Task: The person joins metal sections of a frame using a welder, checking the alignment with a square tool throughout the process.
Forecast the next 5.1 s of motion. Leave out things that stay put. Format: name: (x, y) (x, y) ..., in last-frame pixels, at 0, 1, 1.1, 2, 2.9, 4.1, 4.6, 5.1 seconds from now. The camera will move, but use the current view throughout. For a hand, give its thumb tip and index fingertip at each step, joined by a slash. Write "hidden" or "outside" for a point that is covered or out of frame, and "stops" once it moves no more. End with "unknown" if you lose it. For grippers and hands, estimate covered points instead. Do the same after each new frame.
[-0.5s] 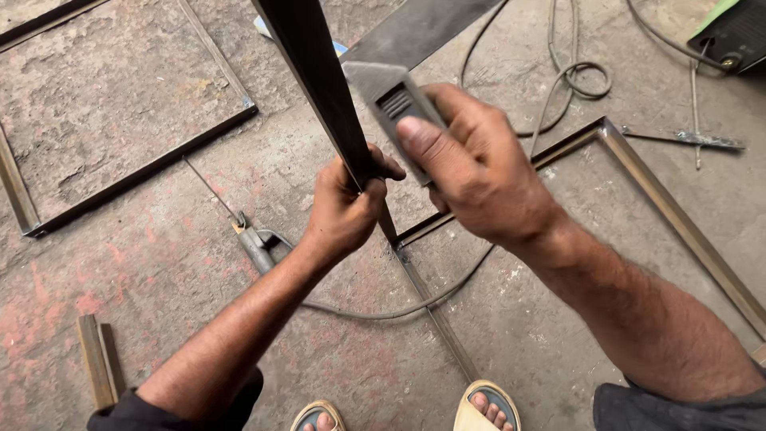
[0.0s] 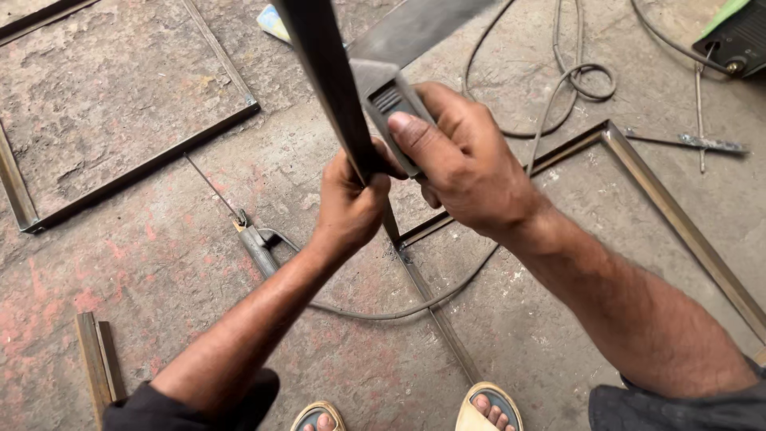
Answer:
metal try square: (388, 89) (427, 205) (425, 208) (418, 221) (419, 227) (414, 223) stops
long steel angle bar: (340, 93) (407, 74) (409, 69) (427, 91) (458, 79) (438, 93) (443, 91) (448, 85)
left hand: (387, 177)/(403, 167) (462, 130)/(414, 60) (467, 123)/(414, 45) (359, 4)/(353, 26) (333, 13)/outside (417, 43)/(428, 44) (420, 40)/(430, 43) (428, 42)/(439, 49)
right hand: (414, 110)/(404, 128) (444, 225)/(429, 216) (442, 228)/(427, 220) (442, 230)/(427, 219) (444, 234)/(430, 224) (439, 232)/(420, 221) stops

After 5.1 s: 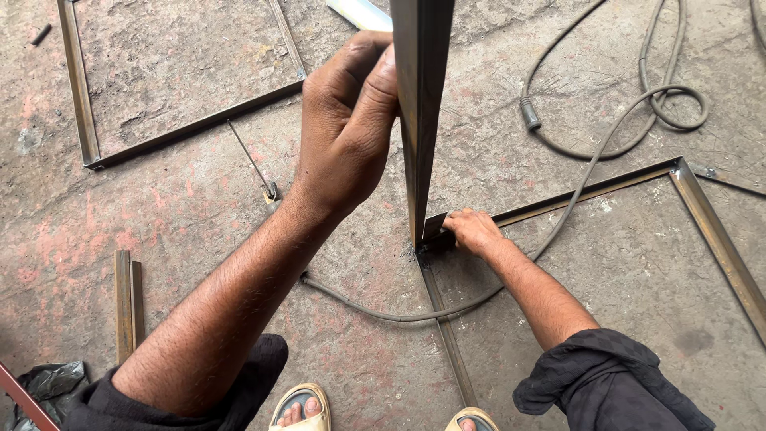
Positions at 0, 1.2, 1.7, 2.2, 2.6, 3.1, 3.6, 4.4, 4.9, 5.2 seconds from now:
long steel angle bar: (420, 110) (426, 114) (433, 116) (431, 118) (431, 117) (427, 117) (429, 117) (435, 118) stops
left hand: (392, 62)/(420, 66) (373, 77)/(413, 84) (383, 71)/(418, 73) (375, 72)/(423, 73) (379, 77)/(423, 76) (380, 79)/(422, 77) (381, 85)/(422, 82) (407, 84)/(429, 81) stops

